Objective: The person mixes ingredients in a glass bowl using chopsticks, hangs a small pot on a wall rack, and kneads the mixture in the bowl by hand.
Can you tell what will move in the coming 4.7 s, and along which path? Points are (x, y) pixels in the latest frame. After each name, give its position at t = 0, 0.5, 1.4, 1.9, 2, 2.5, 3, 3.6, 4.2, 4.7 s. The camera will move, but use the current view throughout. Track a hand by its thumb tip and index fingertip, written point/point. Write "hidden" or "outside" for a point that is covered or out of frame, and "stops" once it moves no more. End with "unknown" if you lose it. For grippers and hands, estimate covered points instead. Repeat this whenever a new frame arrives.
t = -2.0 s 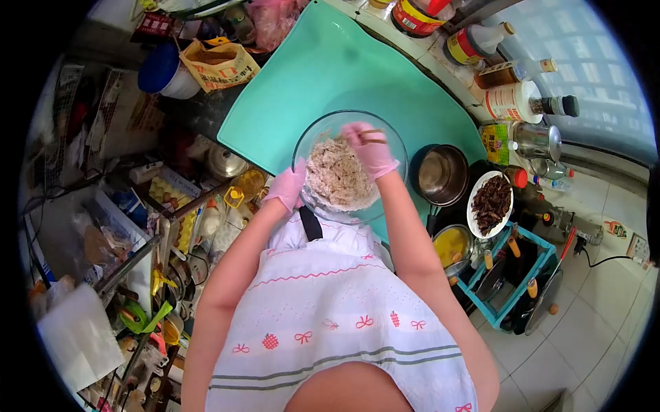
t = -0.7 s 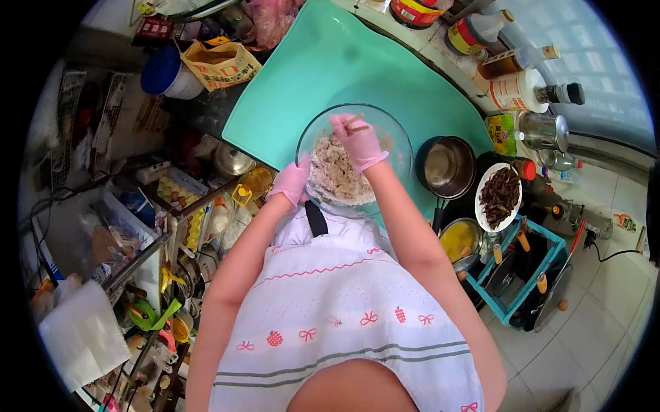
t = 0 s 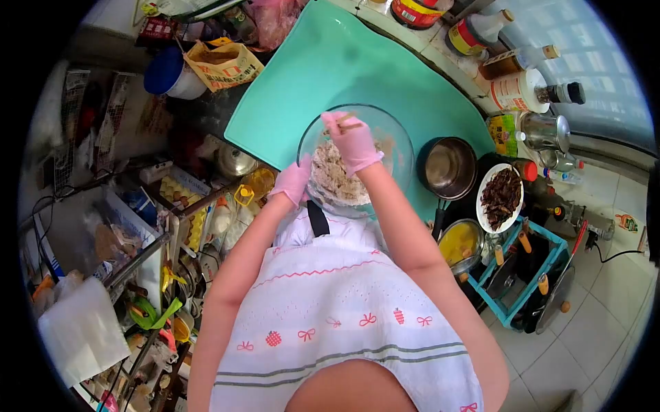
wooden chopstick: (339, 122) (396, 155) (413, 134) (422, 154) (423, 143) (431, 170) (412, 129) (418, 149) (420, 153) (405, 134)
wooden chopstick: (344, 128) (396, 159) (413, 138) (422, 158) (423, 148) (431, 174) (412, 133) (419, 152) (421, 157) (405, 138)
right hand: (324, 119)/(332, 127) (384, 147)/(383, 144) (396, 139)/(398, 136) (405, 151)/(404, 151) (408, 145)/(406, 145) (420, 166)/(417, 164) (399, 133)/(398, 133) (397, 146)/(399, 149) (402, 149)/(402, 150) (391, 134)/(394, 136)

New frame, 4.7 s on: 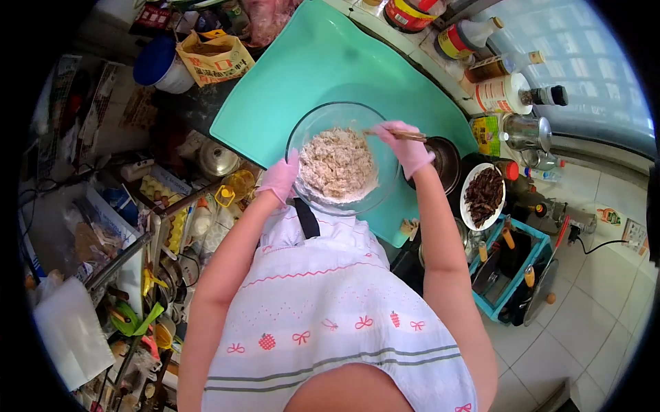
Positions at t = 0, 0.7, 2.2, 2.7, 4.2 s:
wooden chopstick: (394, 132) (379, 105) (395, 179) (405, 189) (384, 210)
wooden chopstick: (394, 136) (382, 108) (395, 182) (404, 193) (382, 213)
left hand: (296, 150)/(293, 174) (297, 150)/(293, 174) (297, 151)/(292, 175) (299, 168)/(290, 160) (294, 173)/(291, 157)
right hand: (380, 132)/(383, 134) (365, 111)/(365, 112) (387, 174)/(385, 171) (390, 186)/(386, 184) (373, 204)/(369, 201)

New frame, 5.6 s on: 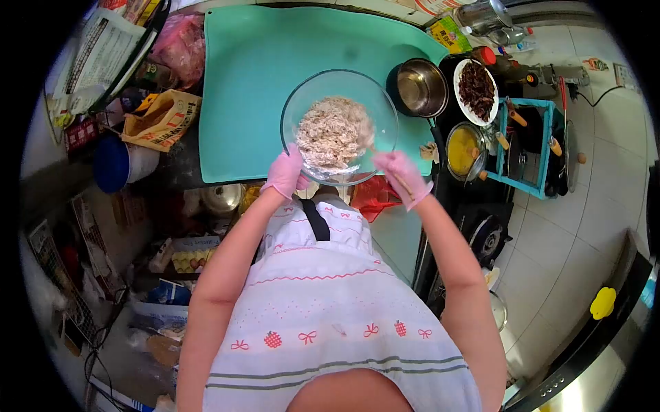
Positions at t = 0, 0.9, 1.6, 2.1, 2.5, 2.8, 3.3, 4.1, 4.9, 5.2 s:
wooden chopstick: (392, 171) (374, 186) (368, 194) (373, 189) (331, 197) (370, 196) (333, 164) (367, 177) (380, 178) (342, 139)
wooden chopstick: (390, 173) (371, 188) (365, 196) (370, 191) (328, 199) (368, 198) (331, 166) (367, 180) (379, 181) (344, 142)
left hand: (295, 142)/(304, 166) (294, 142)/(300, 162) (295, 144)/(301, 157) (297, 143)/(300, 153) (297, 143)/(301, 156) (298, 143)/(301, 155) (292, 140)/(290, 146) (288, 142)/(285, 140) (287, 144)/(277, 141) (291, 145)/(279, 140)
right hand: (375, 166)/(371, 160) (366, 177)/(364, 172) (362, 185)/(366, 192) (363, 182)/(361, 182) (319, 184)/(315, 178) (356, 184)/(354, 181) (313, 147)/(310, 146) (350, 180)/(346, 180) (364, 178)/(359, 175) (326, 140)/(327, 140)

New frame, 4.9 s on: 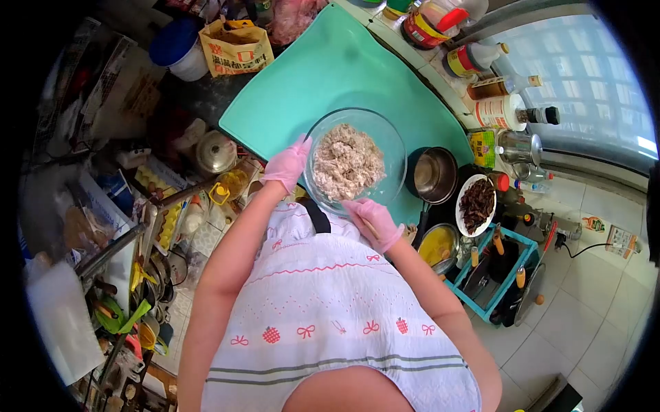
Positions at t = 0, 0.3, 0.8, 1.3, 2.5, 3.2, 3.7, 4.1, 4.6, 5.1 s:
wooden chopstick: (362, 218) (353, 169) (375, 215) (372, 191) (353, 202) (352, 172) (382, 190) (361, 168) (326, 161) (325, 159)
wooden chopstick: (360, 220) (353, 172) (374, 217) (371, 193) (351, 204) (350, 173) (383, 195) (369, 177) (371, 184) (364, 172)
left hand: (310, 142)/(301, 136) (311, 146)/(302, 137) (311, 142)/(301, 138) (311, 141)/(302, 137) (308, 144)/(299, 145) (311, 146)/(301, 141) (382, 192)/(401, 177) (352, 185)/(367, 176) (300, 170)/(302, 164) (302, 170)/(310, 158)
right hand: (349, 210)/(347, 205) (341, 160)/(340, 162) (363, 215)/(357, 212) (355, 184)/(352, 177) (337, 195)/(335, 196) (333, 163)/(329, 163) (360, 183)/(357, 174) (364, 181)/(363, 164) (378, 194)/(368, 183) (368, 186)/(364, 175)

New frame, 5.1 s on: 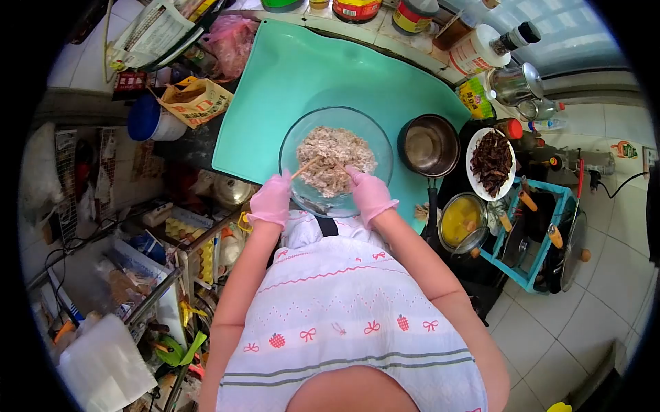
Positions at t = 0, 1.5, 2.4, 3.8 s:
left hand: (282, 188)/(287, 174) (271, 191)/(277, 179) (281, 193)/(286, 180) (277, 196)/(277, 197)
right hand: (353, 182)/(347, 172) (346, 177)/(340, 176) (351, 184)/(355, 186) (357, 179)/(361, 181)

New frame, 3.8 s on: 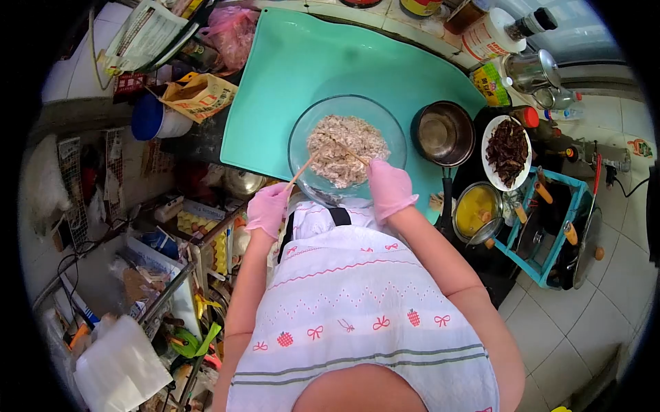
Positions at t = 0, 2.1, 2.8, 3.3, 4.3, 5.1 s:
wooden chopstick: (302, 170) (320, 159) (311, 162) (324, 178) (317, 170) (313, 170)
wooden chopstick: (352, 152) (362, 142) (367, 171) (356, 168) (368, 154) (358, 155)
left hand: (287, 190)/(287, 191) (307, 186)/(311, 179) (295, 187)/(299, 166) (301, 203)/(306, 180) (303, 192)/(304, 182) (301, 187)/(301, 195)
right hand: (369, 170)/(373, 172) (372, 159)/(370, 157) (373, 188)/(372, 184) (372, 180)/(365, 171) (383, 174)/(377, 163) (380, 178)/(372, 161)

